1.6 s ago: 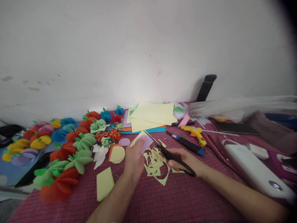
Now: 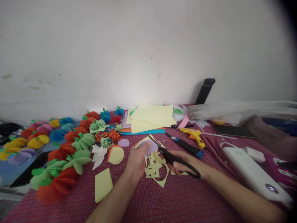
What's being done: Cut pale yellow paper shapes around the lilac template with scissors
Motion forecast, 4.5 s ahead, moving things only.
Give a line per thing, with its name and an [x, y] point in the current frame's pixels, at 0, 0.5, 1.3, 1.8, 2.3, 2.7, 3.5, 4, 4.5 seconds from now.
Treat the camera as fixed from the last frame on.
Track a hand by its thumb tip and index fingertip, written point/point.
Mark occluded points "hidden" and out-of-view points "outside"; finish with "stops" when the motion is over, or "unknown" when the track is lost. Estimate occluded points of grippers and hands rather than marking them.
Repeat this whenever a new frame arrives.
black scissors: [171, 157] [171, 157] [169, 157] [169, 157] [169, 157] [172, 157] [177, 161] [180, 160] [183, 157]
pale yellow paper with lilac template: [148, 144] [148, 144] [147, 144] [147, 144] [147, 145] [148, 146] [153, 150] [154, 151] [155, 152]
left hand: [152, 142]/[152, 142] [151, 142]/[151, 141] [150, 141]/[151, 141] [150, 141]/[150, 141] [150, 142]/[151, 141] [151, 144]/[151, 143] [157, 148]/[157, 147] [158, 149]/[158, 148] [159, 150]/[159, 149]
right hand: [174, 165]/[163, 159] [174, 165]/[163, 160] [173, 166]/[162, 159] [172, 165]/[162, 160] [172, 166]/[163, 161] [176, 167]/[170, 166] [180, 169]/[170, 167] [183, 170]/[173, 167] [187, 168]/[173, 161]

